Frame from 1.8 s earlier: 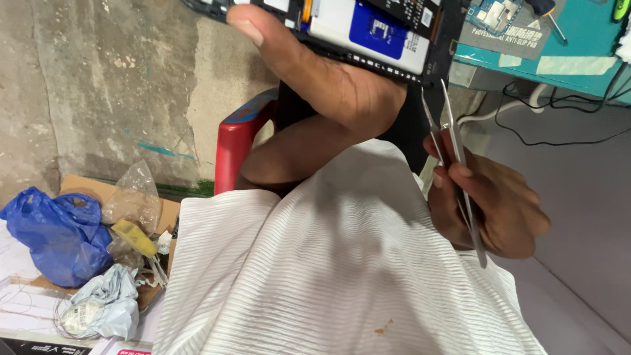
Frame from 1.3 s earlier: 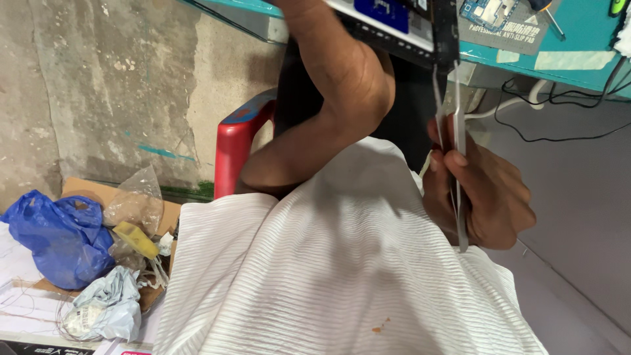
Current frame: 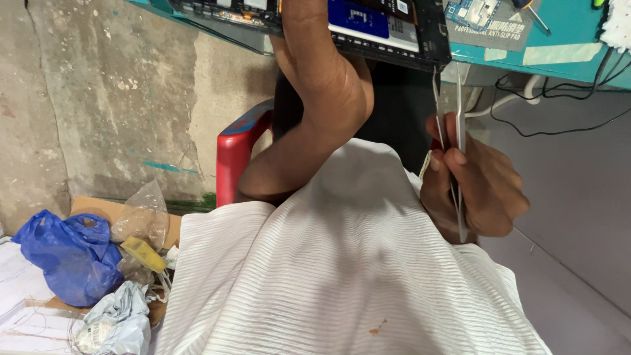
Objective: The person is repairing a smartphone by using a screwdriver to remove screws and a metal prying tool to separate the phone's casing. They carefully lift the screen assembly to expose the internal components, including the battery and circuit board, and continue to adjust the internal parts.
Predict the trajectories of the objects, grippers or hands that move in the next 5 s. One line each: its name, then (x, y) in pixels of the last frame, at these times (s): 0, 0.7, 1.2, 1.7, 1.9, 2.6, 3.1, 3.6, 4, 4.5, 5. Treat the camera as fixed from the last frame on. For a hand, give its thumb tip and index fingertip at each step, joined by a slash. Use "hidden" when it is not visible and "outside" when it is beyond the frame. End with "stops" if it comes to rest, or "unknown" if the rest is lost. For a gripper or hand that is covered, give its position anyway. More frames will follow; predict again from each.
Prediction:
opened smartphone with exposed battery: (330, 15) (352, 17) (344, 20) (292, 26) (279, 28) (287, 19) (279, 25) (250, 50) (241, 55) (251, 2) (266, 85)
metal tweezers: (455, 153) (481, 151) (458, 122) (499, 109) (479, 111) hidden hidden outside stops
small black phone speaker cover: (433, 30) (419, 31) (406, 64) (395, 93) (395, 93) hidden hidden hidden hidden hidden outside
right hand: (442, 144)/(457, 145) (454, 138)/(473, 133) (446, 108)/(452, 98) (487, 109)/(497, 98) (467, 111)/(475, 103) (559, 16)/(569, 22) (574, 21)/(589, 8) (354, 110)/(365, 73) (364, 123)/(365, 117) (371, 117)/(368, 102) outside

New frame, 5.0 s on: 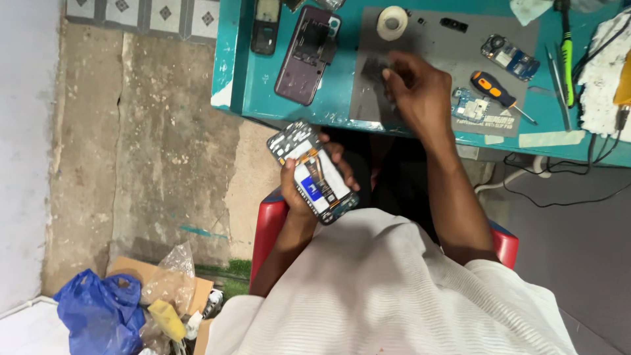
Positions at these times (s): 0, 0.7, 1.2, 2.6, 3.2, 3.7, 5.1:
opened smartphone with exposed battery: (313, 172) (316, 162) (321, 168) (321, 163) stops
small black phone speaker cover: (375, 71) (409, 42) (394, 59) (383, 58) (385, 58) (384, 57) (378, 56)
left hand: (287, 158)/(326, 138) (291, 152)/(331, 131) (298, 155)/(337, 134) stops
right hand: (386, 77)/(393, 60) (417, 66)/(423, 55) (406, 71)/(411, 60) (386, 74)/(391, 62) (389, 73)/(394, 63) (386, 72)/(391, 62) (390, 62)/(393, 53)

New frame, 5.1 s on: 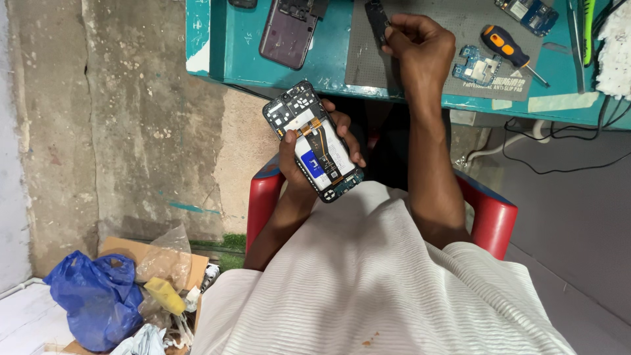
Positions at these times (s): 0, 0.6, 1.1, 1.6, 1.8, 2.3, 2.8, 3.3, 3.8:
opened smartphone with exposed battery: (313, 141) (311, 139) (327, 96) (365, 82) (355, 92) (404, 104) (431, 114) (402, 87) (387, 66)
small black phone speaker cover: (378, 21) (392, 24) (387, 44) (386, 51) (385, 53) (385, 53) (377, 63) hidden hidden
left hand: (286, 132)/(332, 107) (283, 130)/(330, 104) (280, 93)/(350, 53) (323, 95)/(386, 40) (322, 125)/(361, 56) (374, 123)/(367, 77) (365, 76)/(361, 61) unknown
right hand: (390, 29)/(394, 18) (407, 39)/(414, 24) (414, 60)/(413, 47) (373, 152)/(427, 92) (373, 148)/(420, 86) (425, 149)/(494, 89) (451, 156)/(513, 115) (424, 125)/(480, 72) (409, 102)/(458, 36)

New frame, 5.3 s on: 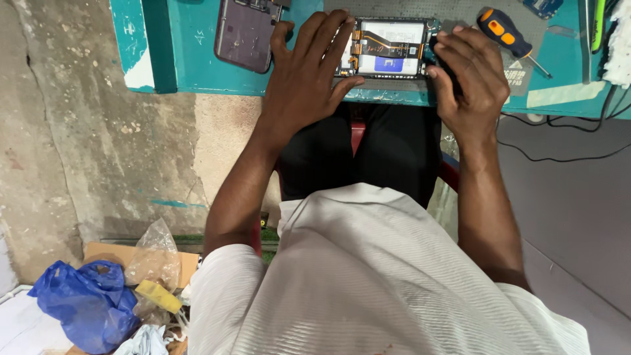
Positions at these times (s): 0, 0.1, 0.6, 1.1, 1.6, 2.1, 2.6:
left hand: (361, 82)/(346, 23) (361, 81)/(344, 24) (360, 77)/(339, 25) (362, 75)/(342, 22) (357, 76)/(340, 27) (349, 80)/(340, 42) (351, 83)/(341, 46)
right hand: (428, 63)/(437, 49) (433, 61)/(437, 51) (451, 57)/(450, 55) (445, 57)/(444, 56) (442, 55)/(444, 51) (449, 62)/(450, 56) (445, 64)/(447, 58)

